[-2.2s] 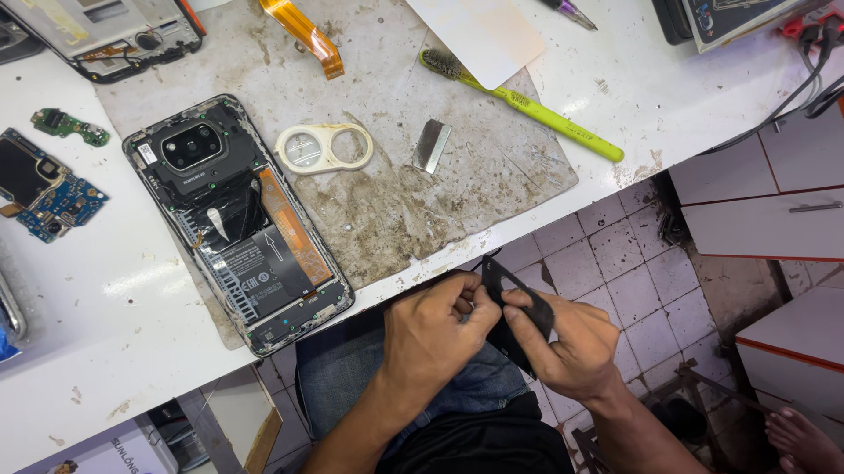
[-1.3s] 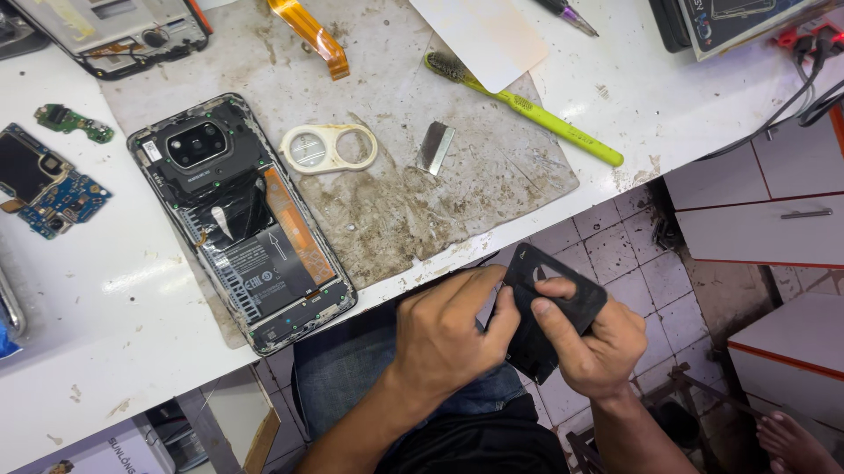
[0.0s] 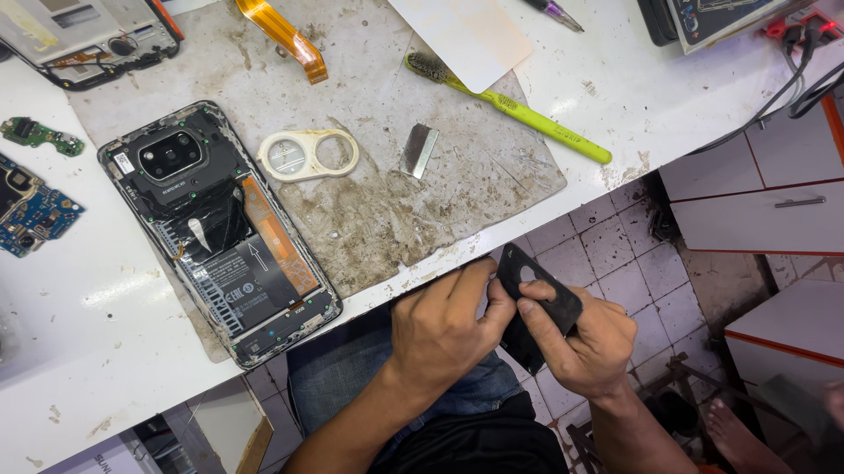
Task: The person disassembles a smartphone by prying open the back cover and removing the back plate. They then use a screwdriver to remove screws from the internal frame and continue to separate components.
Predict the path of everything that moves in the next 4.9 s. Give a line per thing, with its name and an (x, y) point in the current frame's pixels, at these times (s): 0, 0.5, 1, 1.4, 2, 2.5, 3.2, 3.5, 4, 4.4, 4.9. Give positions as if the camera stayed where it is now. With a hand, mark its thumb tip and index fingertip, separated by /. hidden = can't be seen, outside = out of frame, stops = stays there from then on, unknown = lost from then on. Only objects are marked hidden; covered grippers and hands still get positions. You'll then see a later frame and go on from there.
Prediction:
black phone back cover: (534, 308) (531, 321) (550, 306) (535, 308) (537, 311) (531, 317) (481, 304) (473, 303) (472, 304) (475, 313) (473, 324)
left hand: (495, 280)/(488, 271) (486, 298)/(477, 295) (486, 336)/(484, 326) (489, 321)/(476, 326) (467, 322)/(465, 310) (478, 340)/(463, 344) (484, 324)/(483, 318) (475, 323)/(472, 318) (481, 330)/(474, 330) stops
right hand: (526, 298)/(533, 284) (533, 298)/(534, 283) (555, 277)/(555, 261) (535, 288)/(537, 275) (540, 287)/(540, 272) (530, 291)/(529, 275) (517, 290)/(511, 267) (509, 330)/(498, 319) (509, 316)/(509, 316) (519, 310)/(506, 303) (507, 314)/(502, 302)

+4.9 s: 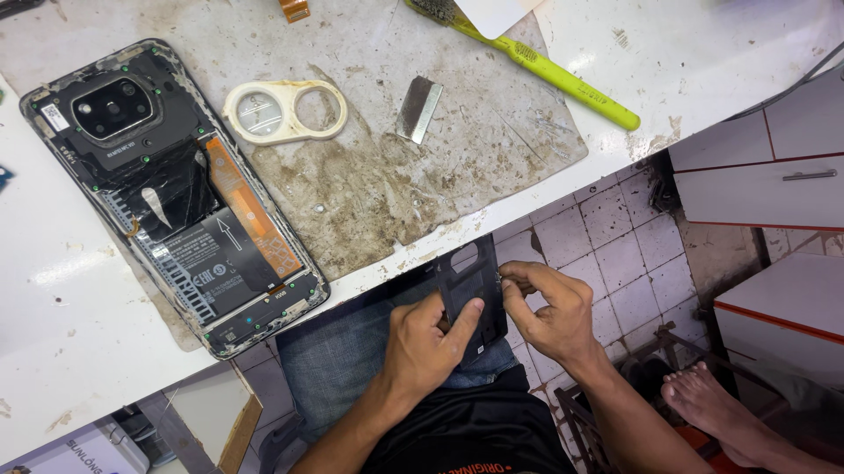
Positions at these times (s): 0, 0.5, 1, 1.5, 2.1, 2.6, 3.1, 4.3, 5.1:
black phone back cover: (472, 292) (484, 290) (478, 299) (475, 319) (473, 322) (496, 304) (497, 305) (478, 319) (483, 317)
left hand: (477, 304)/(473, 299) (484, 318)/(476, 305) (479, 317)/(470, 316) (474, 331)/(467, 323) (475, 331)/(470, 328) (496, 332)/(486, 318) (496, 332)/(487, 312) (480, 328)/(474, 316) (425, 298)/(424, 288)
right hand: (509, 282)/(504, 269) (500, 284)/(506, 286) (518, 278)/(508, 276) (512, 308)/(518, 318) (551, 282)/(539, 286) (507, 302)/(513, 294) (513, 296)/(520, 299) (508, 317)/(503, 304) (505, 310)/(503, 300)

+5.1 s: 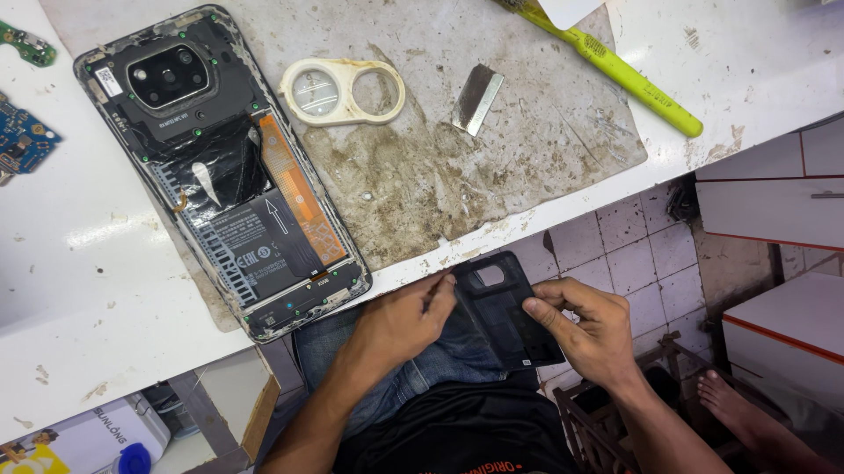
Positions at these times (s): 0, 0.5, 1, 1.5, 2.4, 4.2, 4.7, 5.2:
black phone back cover: (508, 311) (510, 307) (489, 332) (488, 316) (482, 366) hidden (372, 300) (346, 330)
left hand: (451, 287)/(450, 276) (460, 286)/(455, 277) (443, 268)/(440, 261) (445, 268)/(441, 250) (478, 293)/(451, 312) (485, 148)/(477, 142) (298, 242)/(381, 227) (267, 309)/(313, 274)
right hand: (531, 305)/(529, 295) (535, 304)/(539, 296) (517, 320)/(512, 312) (519, 311)/(513, 303) (537, 292)/(530, 308) (519, 238)/(515, 247) (405, 308)/(405, 266) (388, 360)/(393, 341)

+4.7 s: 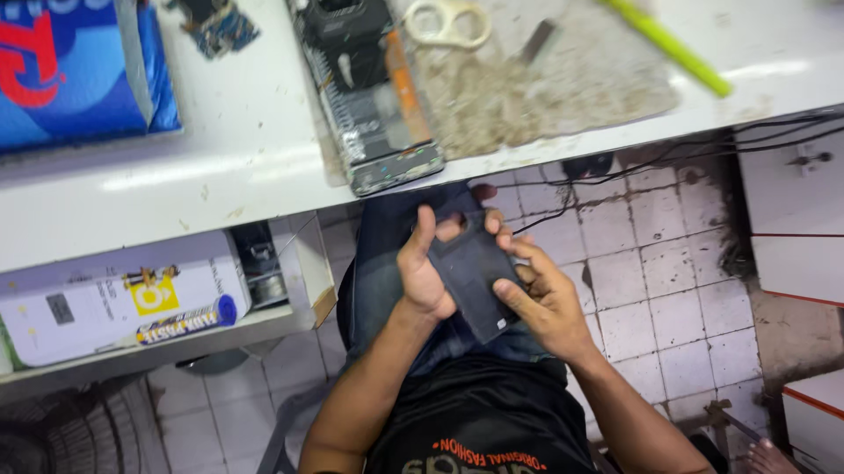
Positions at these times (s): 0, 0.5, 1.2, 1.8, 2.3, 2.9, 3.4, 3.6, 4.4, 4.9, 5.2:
black phone back cover: (472, 273) (460, 295) (453, 285) (450, 285) (671, 231) outside stops
left hand: (413, 204)/(491, 196) (377, 268)/(423, 237) (390, 288)/(427, 244) (396, 282)/(431, 236) (523, 289)/(529, 283) (496, 265)/(499, 260) (494, 261)/(496, 255) (490, 257)/(493, 252) (457, 283)/(460, 276) (411, 266)/(349, 201) (409, 249)/(341, 181)
right hand: (500, 290)/(499, 249) (483, 337)/(494, 314) (479, 326)/(482, 317) (485, 325)/(495, 309) (659, 240)/(663, 217) unknown

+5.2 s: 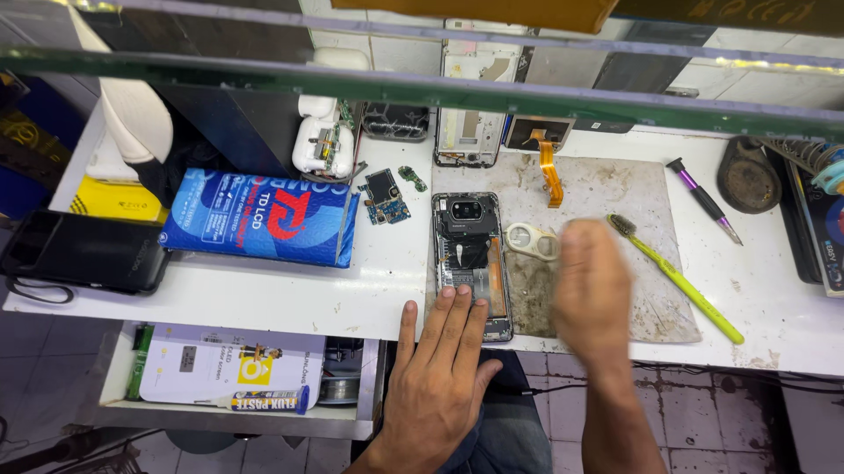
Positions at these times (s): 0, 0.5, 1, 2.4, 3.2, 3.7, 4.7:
opened smartphone with exposed battery: (471, 267) (471, 267) (468, 276) (464, 370) (465, 366) (460, 358) (436, 450)
left hand: (499, 372)/(479, 306) (501, 378)/(482, 311) (482, 367)/(425, 295) (471, 367)/(462, 339) (501, 357)/(475, 315) (492, 355)/(461, 314) outside/(440, 422)
right hand: (577, 237)/(564, 251) (533, 252)/(550, 236) (469, 300)/(510, 269) outside (540, 429)/(531, 414) (561, 414)/(543, 401) (527, 397)/(525, 401)

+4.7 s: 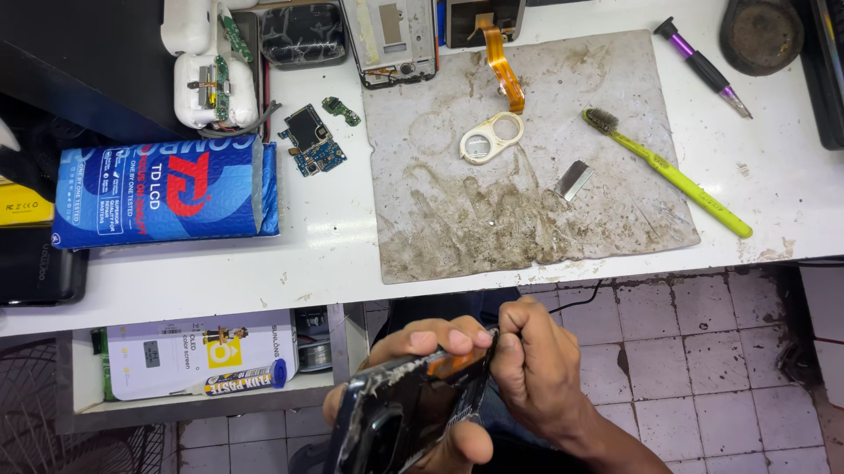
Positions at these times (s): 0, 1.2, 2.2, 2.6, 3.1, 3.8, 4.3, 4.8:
opened smartphone with exposed battery: (411, 402) (382, 404) (398, 403) (374, 382) (355, 326) (380, 334) (380, 334) (420, 385)
left hand: (480, 446)/(374, 404) (456, 468)/(340, 403) (471, 460)/(378, 382) (428, 438)/(381, 312) (378, 394)/(365, 265) (423, 395)/(402, 269) (424, 408)/(393, 272) (493, 426)/(408, 310)
right hand: (504, 331)/(504, 335) (500, 336)/(503, 341) (489, 316)/(495, 317) (521, 345)/(519, 340) (519, 414)/(539, 407) (511, 323)/(517, 318) (520, 317)/(529, 307) (505, 307)/(512, 299)

